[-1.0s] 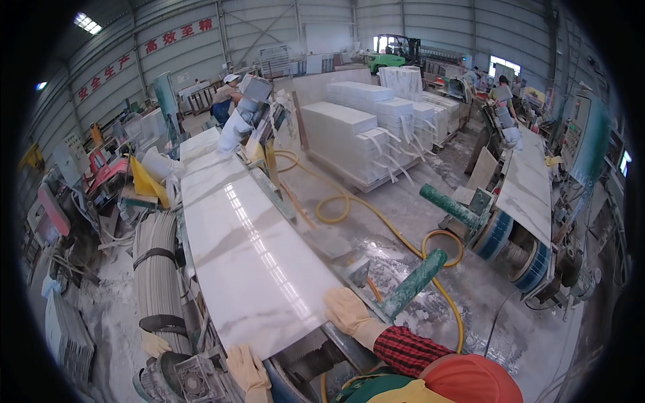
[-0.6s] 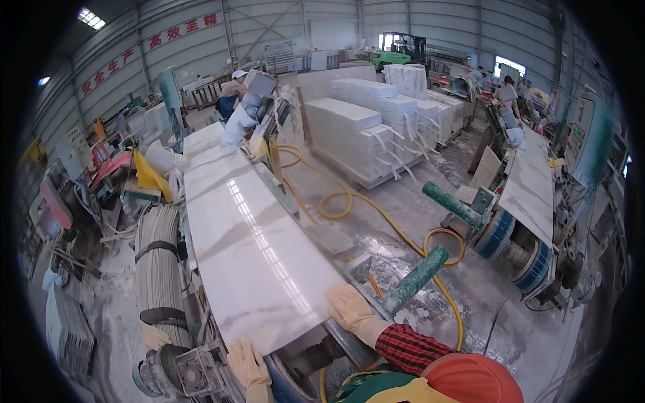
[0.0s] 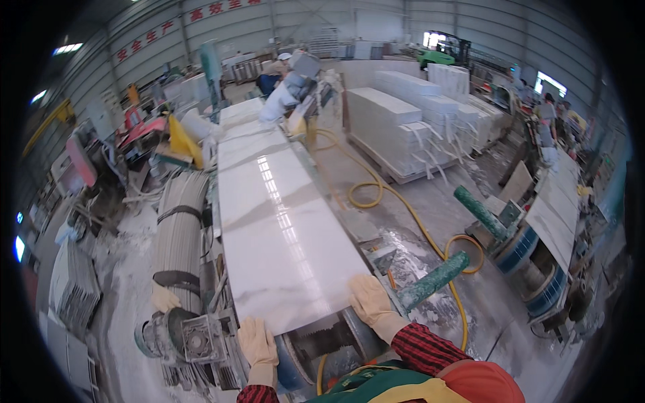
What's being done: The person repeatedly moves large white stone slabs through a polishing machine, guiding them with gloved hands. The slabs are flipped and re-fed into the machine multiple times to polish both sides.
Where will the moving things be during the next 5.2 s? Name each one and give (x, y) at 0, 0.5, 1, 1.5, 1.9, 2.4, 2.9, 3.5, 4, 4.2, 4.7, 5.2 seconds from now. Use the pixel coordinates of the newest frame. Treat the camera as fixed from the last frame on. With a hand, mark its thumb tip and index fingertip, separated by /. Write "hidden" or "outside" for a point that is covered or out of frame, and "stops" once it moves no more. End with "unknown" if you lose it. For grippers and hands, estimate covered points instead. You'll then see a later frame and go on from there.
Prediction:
white marble slab with grey veins: (289, 266) (289, 266) (289, 277) (289, 275) (291, 279) (292, 277) (294, 279) (295, 282) (297, 286) (297, 287) (298, 290) (300, 293)
left hand: (268, 334)/(259, 320) (269, 331)/(263, 316) (269, 317)/(260, 299) (271, 322)/(262, 306) (269, 323)/(260, 307) (273, 318)/(264, 302) (274, 316)/(265, 303) (275, 320)/(266, 307) (276, 323)/(267, 308) (276, 324)/(267, 310) (276, 326)/(266, 311) (278, 330)/(269, 314)
right hand: (351, 296)/(353, 286) (354, 296)/(353, 284) (338, 274)/(337, 256) (317, 232)/(314, 217) (325, 251)/(326, 232) (354, 291)/(361, 272) (365, 300)/(371, 284) (366, 305)/(372, 288) (369, 308)/(375, 290) (369, 310)/(375, 291) (371, 314)/(376, 296) (374, 317)/(379, 299)

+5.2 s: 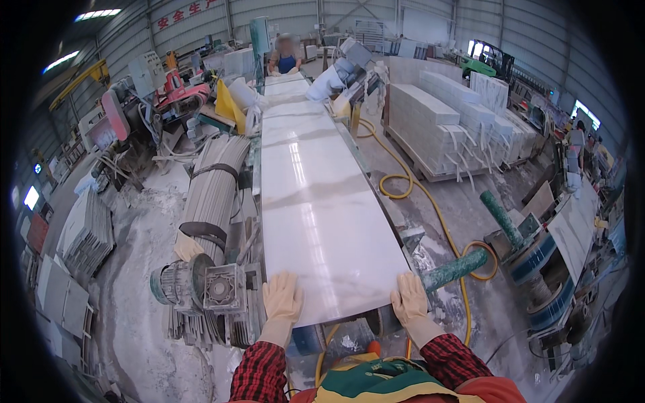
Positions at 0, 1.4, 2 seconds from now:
white marble slab with grey veins: (330, 258) (331, 266) (344, 269)
left hand: (301, 291)/(294, 275) (302, 338)/(298, 323) (281, 312)/(282, 296)
right hand: (394, 293)/(401, 277) (409, 323)/(414, 309) (354, 314)/(348, 313)

